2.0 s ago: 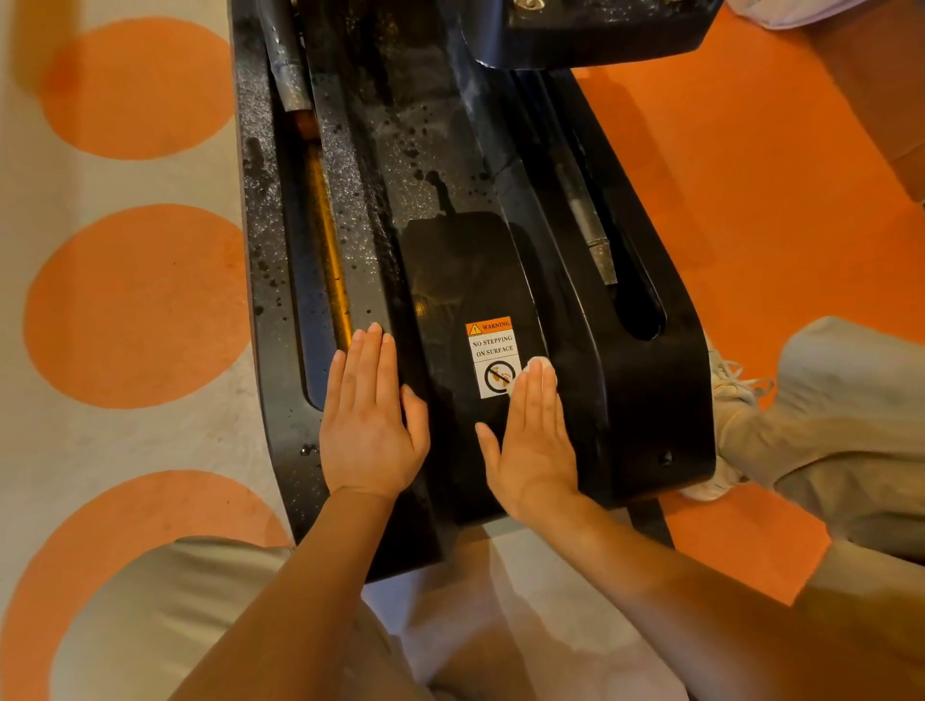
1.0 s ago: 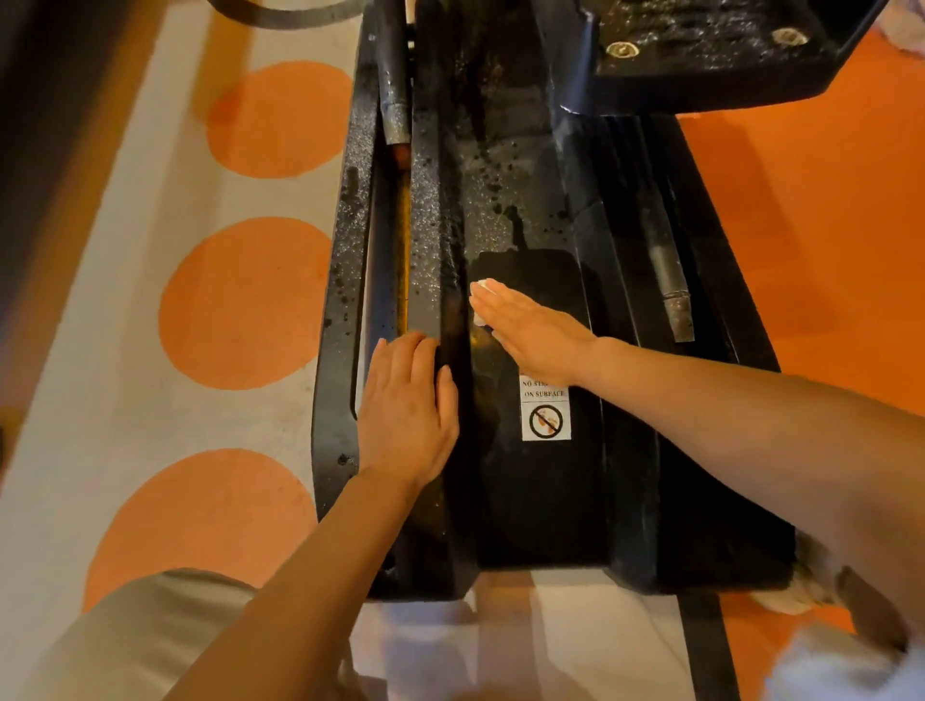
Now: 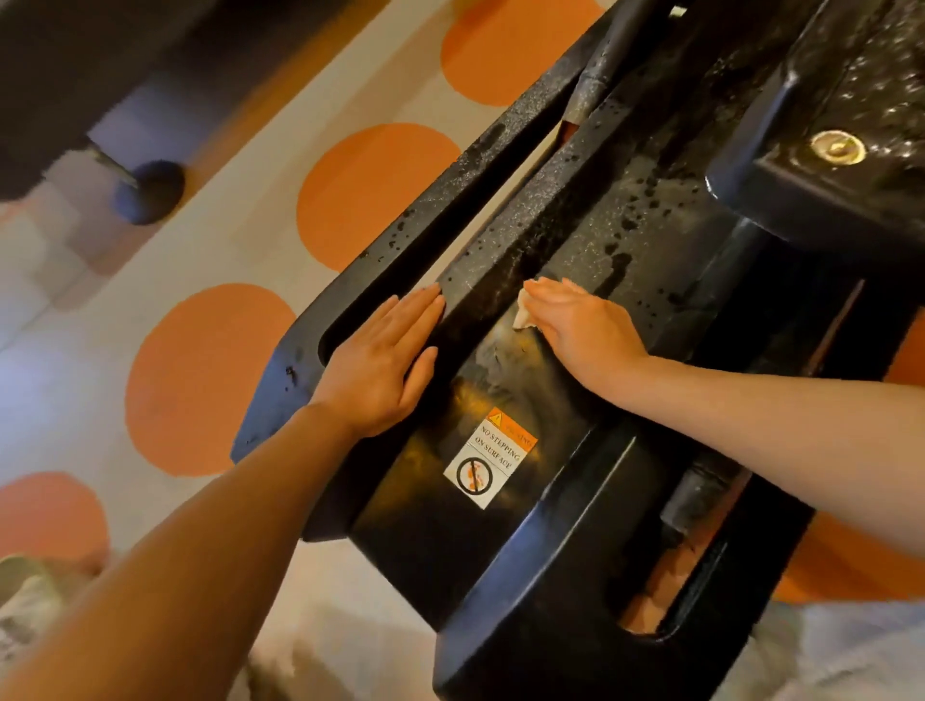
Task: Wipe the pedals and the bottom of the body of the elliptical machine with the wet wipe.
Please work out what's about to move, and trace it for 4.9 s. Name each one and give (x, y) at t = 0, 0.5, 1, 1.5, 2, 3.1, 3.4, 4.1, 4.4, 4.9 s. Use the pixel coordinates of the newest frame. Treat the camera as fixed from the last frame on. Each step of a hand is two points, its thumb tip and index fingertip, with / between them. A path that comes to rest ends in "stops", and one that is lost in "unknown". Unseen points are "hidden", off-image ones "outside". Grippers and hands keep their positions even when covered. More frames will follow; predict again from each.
white wet wipe: (526, 308) (485, 290) (538, 231) (532, 259) (531, 287) (632, 281) (614, 329) (619, 382) (684, 273) (609, 227)
right hand: (540, 313)/(523, 292) (461, 323)/(497, 274) (509, 251)/(547, 224) (506, 291)/(539, 250) (529, 335)/(537, 275) (553, 314)/(637, 270) (538, 376)/(623, 315) (625, 406)/(623, 392) (649, 301)/(682, 277) (577, 257)/(617, 216)

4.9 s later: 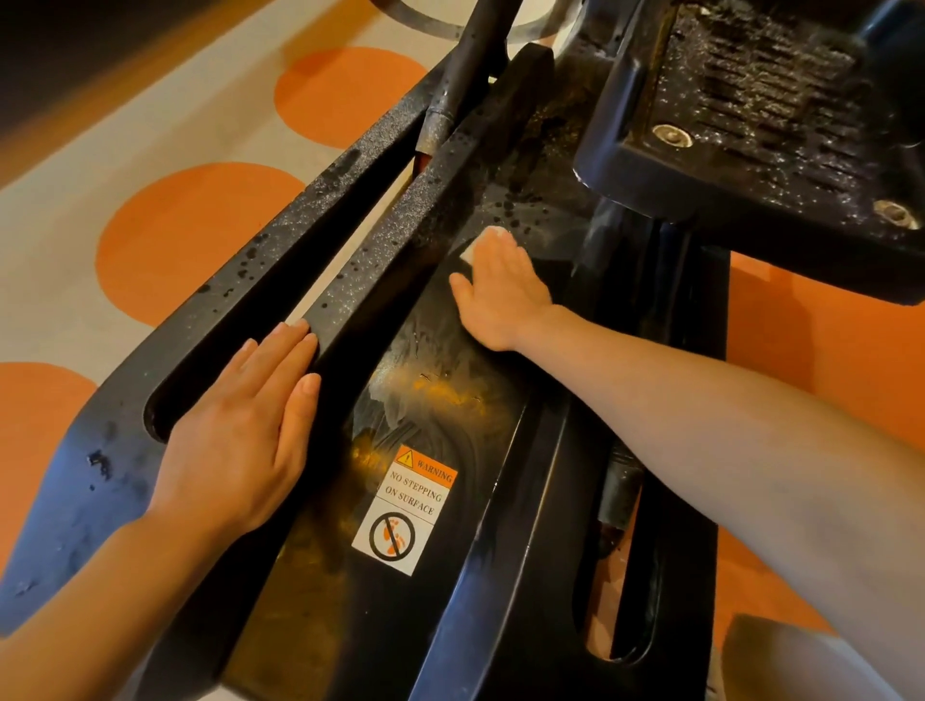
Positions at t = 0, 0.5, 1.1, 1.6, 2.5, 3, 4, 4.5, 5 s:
white wet wipe: (483, 243) (461, 232) (450, 212) (449, 205) (491, 200) (534, 207) (444, 212) (416, 301) (413, 329)
left hand: (313, 377)/(308, 328) (315, 378)/(311, 328) (318, 376)/(311, 330) (317, 377)/(312, 330) (313, 377)/(312, 332) (314, 377)/(315, 332) (315, 377)/(314, 328) (319, 386)/(315, 330) (290, 411)/(294, 372)
right hand: (458, 274)/(487, 234) (446, 272)/(455, 235) (430, 247)/(440, 217) (423, 238)/(443, 203) (459, 228)/(475, 211) (493, 225)/(519, 213) (425, 226)/(445, 207) (416, 322)/(405, 296) (423, 341)/(419, 342)

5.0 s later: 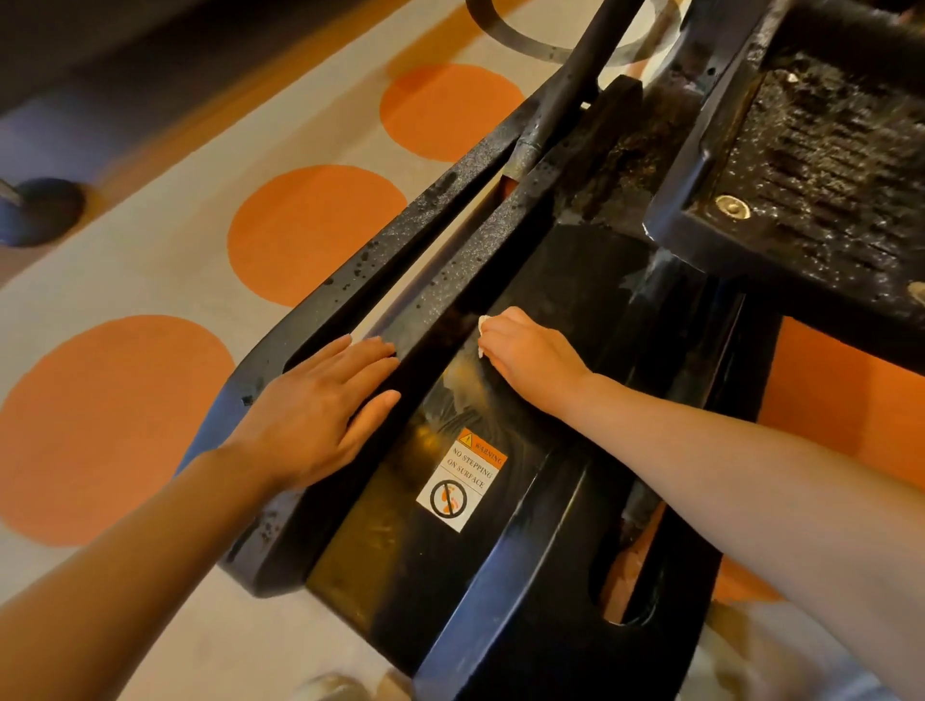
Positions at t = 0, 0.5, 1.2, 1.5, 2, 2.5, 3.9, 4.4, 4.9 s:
white wet wipe: (484, 334) (505, 302) outside outside outside (696, 128) (738, 48) (753, 20) (748, 22)
left hand: (393, 388)/(392, 358) (386, 289)/(385, 308) unknown
right hand: (492, 345)/(487, 345) (521, 341)/(507, 323) outside outside outside (737, 145)/(699, 136) (767, 105)/(725, 43) (775, 75)/(746, 17) (769, 73)/(741, 18)

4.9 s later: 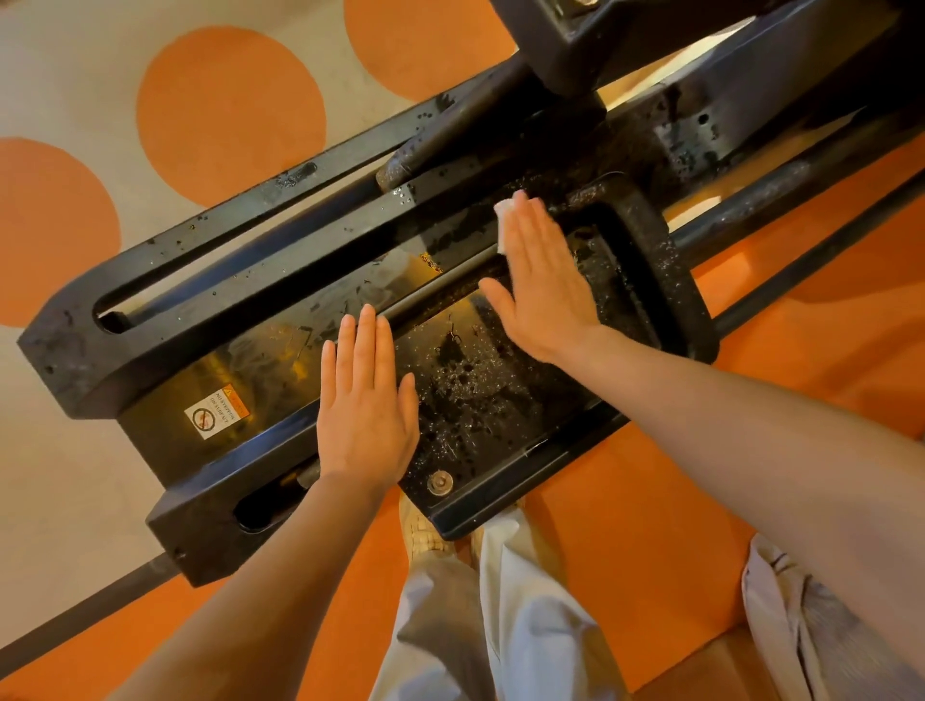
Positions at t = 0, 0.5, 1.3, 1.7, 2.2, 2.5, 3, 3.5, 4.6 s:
white wet wipe: (509, 220) (577, 182) (661, 228) (682, 255) (698, 313) (686, 350) (557, 441) (524, 461) (457, 499)
right hand: (489, 278)/(515, 208) (542, 234)/(578, 171) (611, 294)/(657, 232) (629, 317)/(680, 256) (657, 375)/(687, 319) (665, 410)/(673, 358) (546, 506)/(538, 452) (489, 516)/(502, 481) (447, 550)/(446, 524)

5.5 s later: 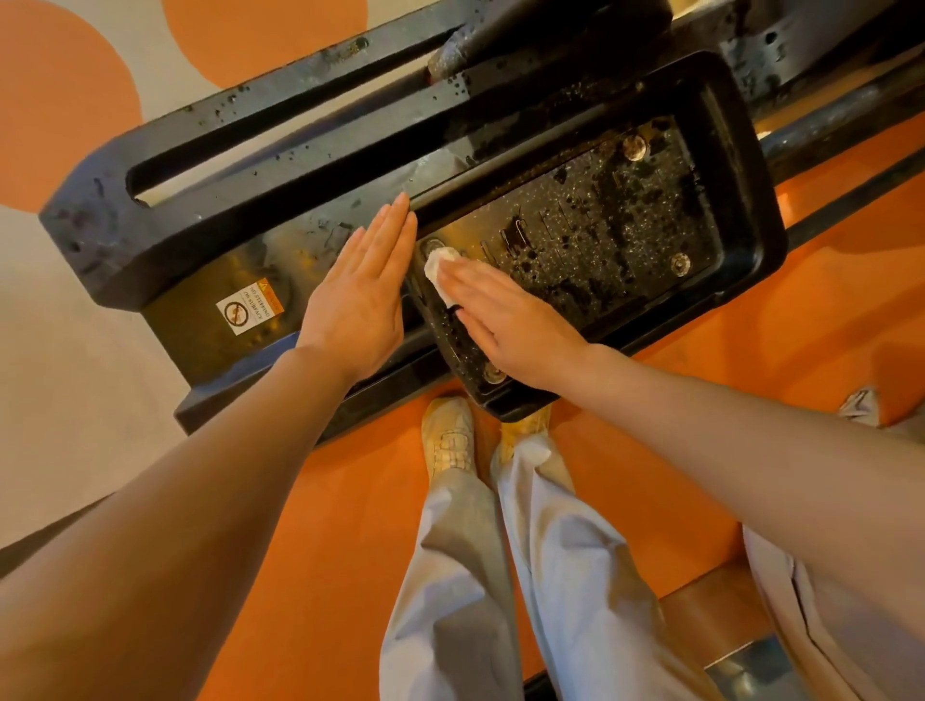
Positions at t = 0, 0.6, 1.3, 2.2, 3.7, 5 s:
white wet wipe: (442, 272) (442, 303) (432, 304) (470, 332) (494, 322) (479, 212)
left hand: (394, 285)/(407, 209) (378, 286)/(407, 208) (380, 285)/(406, 212) (395, 278)/(405, 209) (413, 274)/(428, 200) (385, 255)/(436, 197)
right hand: (460, 312)/(443, 272) (473, 357)/(436, 309) (467, 347)/(427, 304) (495, 370)/(464, 321) (445, 361)/(504, 313) (418, 239)/(476, 207)

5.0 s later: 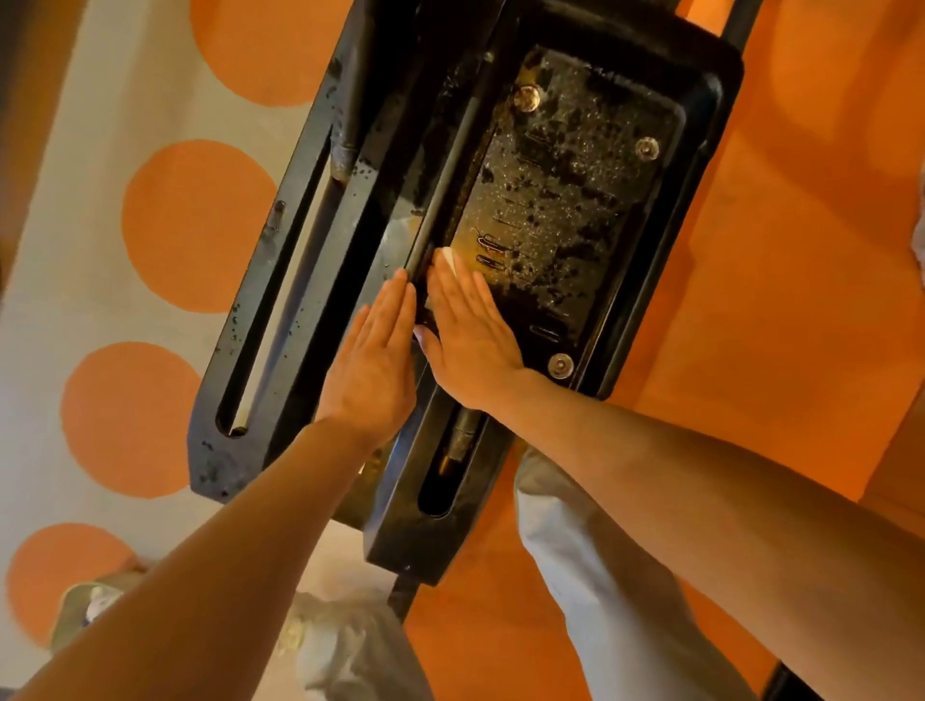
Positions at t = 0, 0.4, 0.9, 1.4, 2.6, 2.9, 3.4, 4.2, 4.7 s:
white wet wipe: (447, 262) (549, 308) (499, 271) (494, 252) (460, 263) (456, 258) (463, 218) (486, 149) (472, 192)
left hand: (407, 352)/(407, 283) (398, 348)/(402, 279) (393, 348)/(409, 285) (401, 344)/(410, 280) (399, 342)/(410, 277) (398, 341)/(410, 278) (406, 340)/(411, 283) (419, 327)/(416, 272) (430, 303)/(426, 248)
right hand: (421, 320)/(442, 259) (501, 340)/(553, 295) (456, 316)/(495, 266) (454, 295)/(487, 248) (478, 308)/(467, 265) (445, 305)/(444, 256) (451, 266)/(462, 214) (466, 200)/(487, 143) (468, 249)/(473, 180)

